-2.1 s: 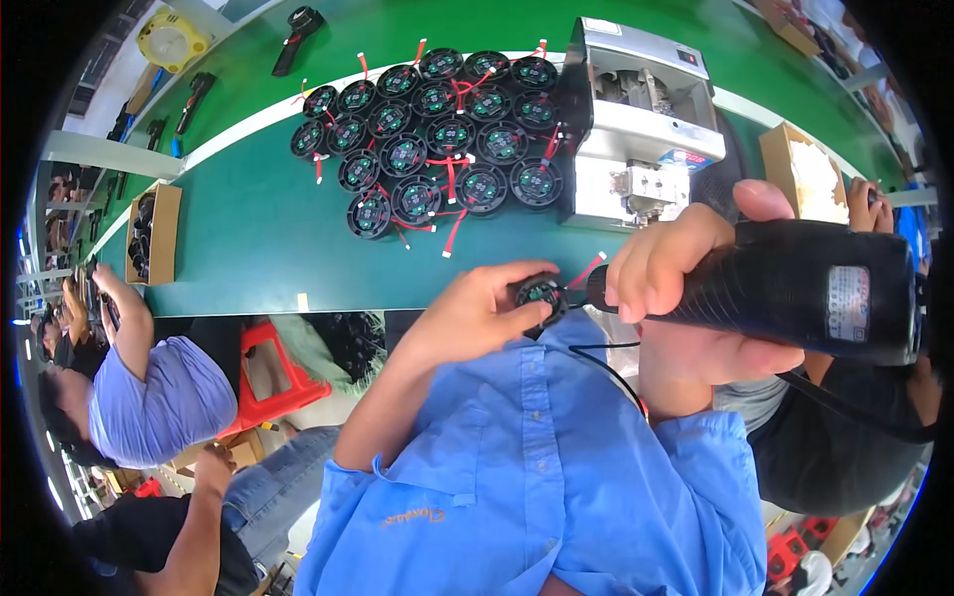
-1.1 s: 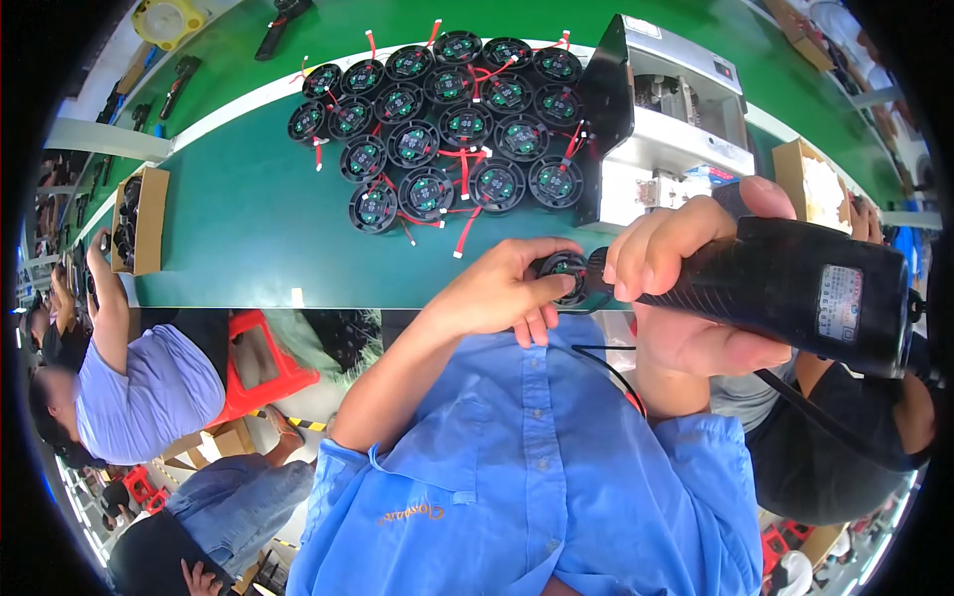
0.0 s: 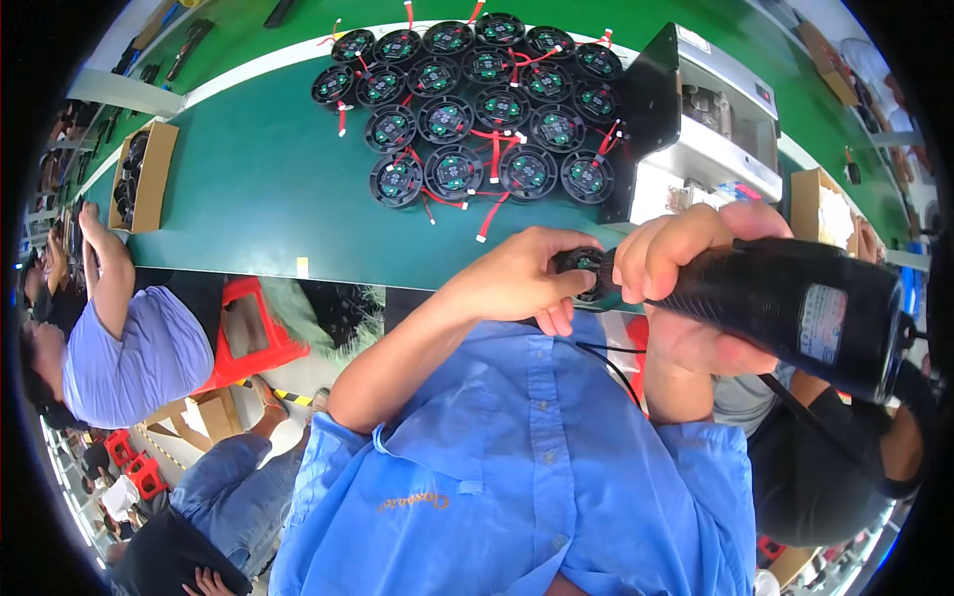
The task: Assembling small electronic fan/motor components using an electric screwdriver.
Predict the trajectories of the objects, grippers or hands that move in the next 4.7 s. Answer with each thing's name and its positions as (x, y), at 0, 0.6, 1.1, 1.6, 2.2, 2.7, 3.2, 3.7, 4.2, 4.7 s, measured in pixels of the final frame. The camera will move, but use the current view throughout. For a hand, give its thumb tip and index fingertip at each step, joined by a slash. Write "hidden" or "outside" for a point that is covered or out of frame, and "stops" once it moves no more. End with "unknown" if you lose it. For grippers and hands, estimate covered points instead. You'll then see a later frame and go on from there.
black electric screwdriver: (763, 301) (812, 322) (789, 311) (783, 237) (797, 258) (792, 246) (796, 246) (788, 257) stops
round black motor with red wire: (583, 274) (315, 181) (339, 131) stops
left hand: (591, 279)/(602, 263) (303, 187)/(317, 155) (318, 116)/(319, 118) (411, 233)/(422, 228) (611, 295)/(612, 284) (610, 278)/(609, 270) (616, 277)/(606, 273) (612, 279)/(604, 276) (613, 271)/(600, 270) (614, 283)/(611, 280)
right hand: (774, 406)/(739, 179) (847, 399)/(843, 223) (817, 376)/(797, 212) (726, 248)/(783, 165) (738, 250)/(779, 187) (727, 242)/(762, 186) (735, 242)/(764, 189) (725, 253)/(761, 197) (736, 245)/(767, 186) (730, 247)/(757, 195)

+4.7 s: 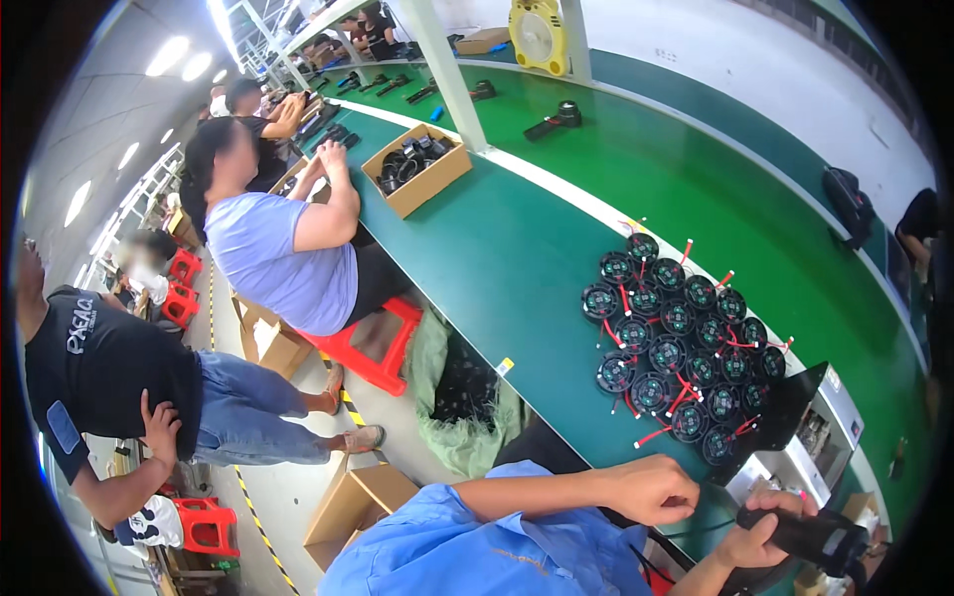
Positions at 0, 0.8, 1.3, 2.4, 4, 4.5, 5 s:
left hand: (686, 513)/(685, 510) (669, 514)/(659, 504) (668, 510)/(663, 503) unknown

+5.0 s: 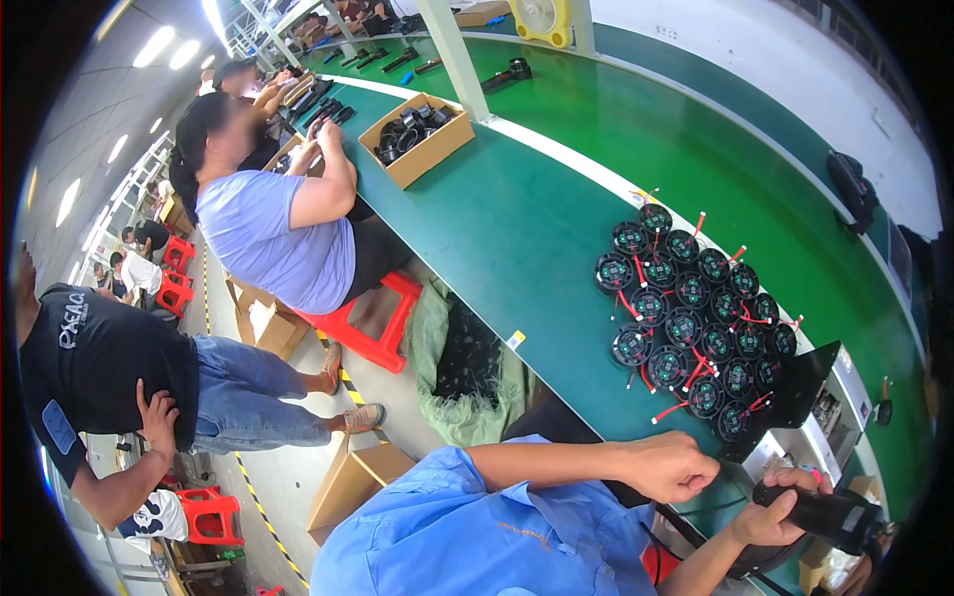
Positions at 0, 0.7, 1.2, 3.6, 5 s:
black electric screwdriver: (820, 511) (821, 512) (820, 511) (821, 513) (795, 530)
right hand: (794, 493)/(827, 471) (793, 493)/(821, 471) (793, 492)/(823, 470) (794, 493)/(827, 469) (754, 502)/(804, 479)

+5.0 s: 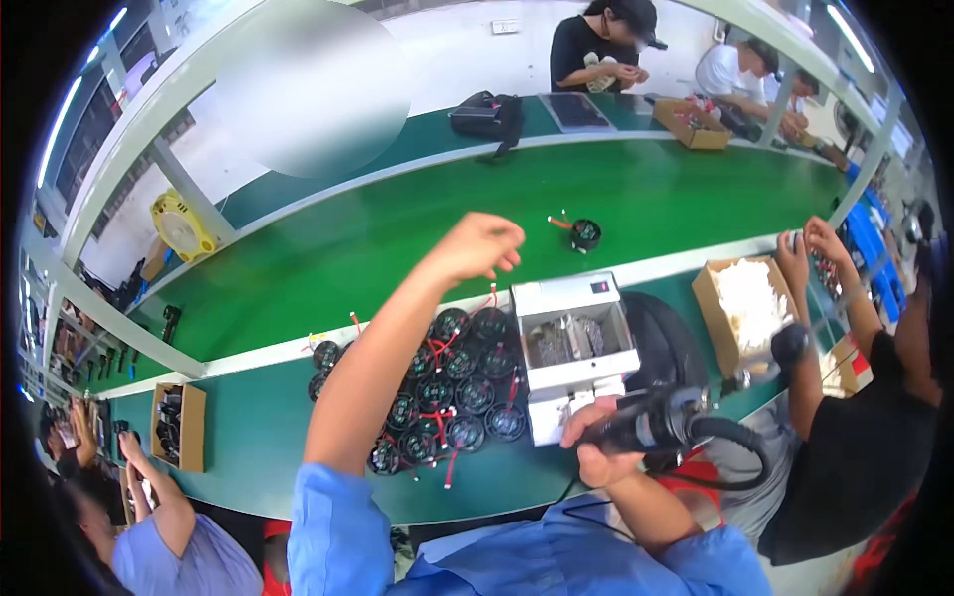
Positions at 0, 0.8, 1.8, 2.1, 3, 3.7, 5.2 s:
black electric screwdriver: (644, 425) (662, 417) (697, 398) (632, 343) (640, 465) (614, 466) (672, 463)
round black motor with red wire: (584, 234) (553, 210) (523, 485) (526, 484) hidden (537, 481) (536, 473)
left hand: (520, 233)/(522, 234) (564, 200)/(566, 210) (529, 476)/(535, 463) (530, 472)/(539, 461) unknown
right hand: (575, 455)/(600, 395) (605, 447)/(630, 383) (714, 449)/(674, 320) (648, 384)/(608, 296) (677, 517)/(626, 386) (630, 518)/(572, 404) (721, 506)/(659, 376)

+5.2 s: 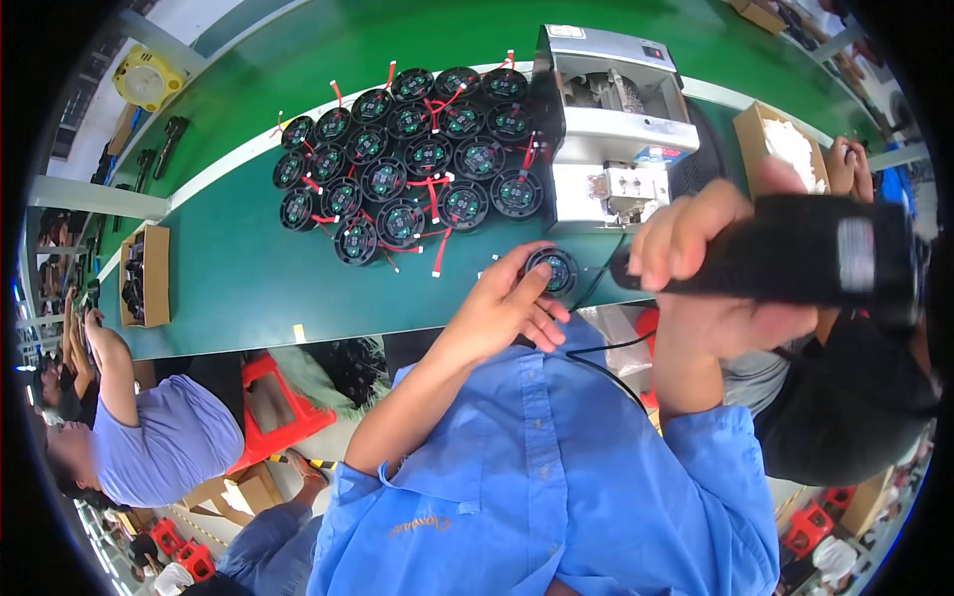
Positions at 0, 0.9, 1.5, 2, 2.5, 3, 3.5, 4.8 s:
black electric screwdriver: (775, 256) (724, 274) (729, 284) (731, 285) (710, 283) (713, 290) (737, 218) (722, 178)
round black motor with red wire: (550, 273) (554, 271) (557, 272) (557, 273) (558, 278) (561, 276) (471, 331) (304, 260)
left hand: (547, 267)/(554, 252) (552, 265)/(560, 250) (556, 264)/(563, 249) (554, 265)/(562, 250) (555, 268)/(563, 254) (554, 266)/(564, 253) (464, 325)/(479, 299) (506, 231)/(492, 185)
right hand: (828, 341)/(760, 129) (759, 385)/(699, 160) (772, 376)/(713, 159) (775, 390)/(730, 163) (750, 372)/(667, 164) (734, 363)/(652, 181) (813, 266)/(722, 111) (762, 222)/(685, 104)

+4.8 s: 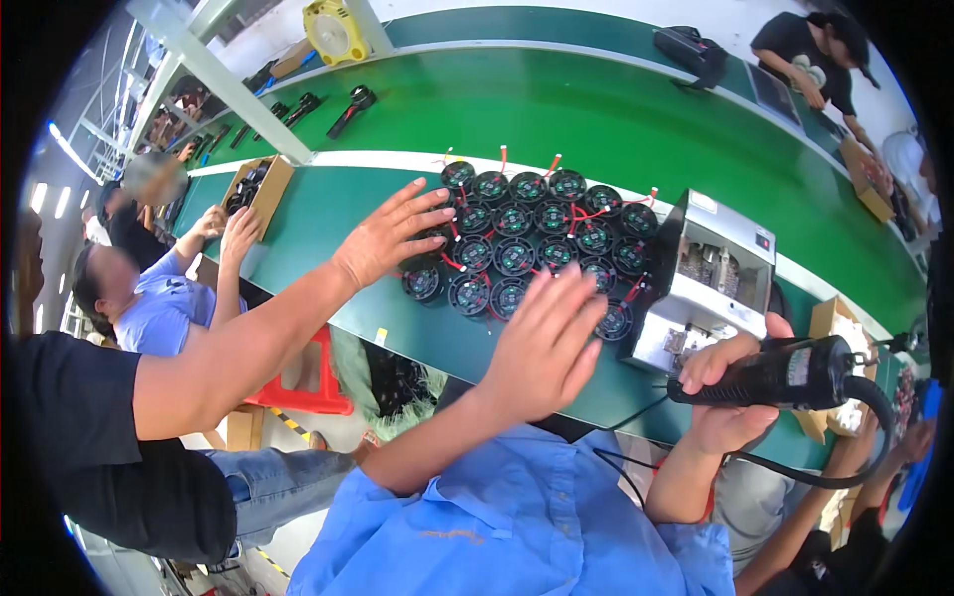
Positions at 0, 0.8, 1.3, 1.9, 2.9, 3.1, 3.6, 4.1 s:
left hand: (595, 346)/(602, 307) (624, 335)/(622, 278) (601, 396)/(606, 389) (599, 365)/(603, 326) (568, 351)/(575, 343) (568, 370)/(577, 365) (550, 363)/(555, 357) (440, 205)/(419, 190)
right hand: (778, 421)/(770, 306) (781, 408)/(781, 304) (747, 399)/(785, 303) (745, 395)/(782, 302) (732, 402)/(762, 311) (721, 399)/(752, 308) stops

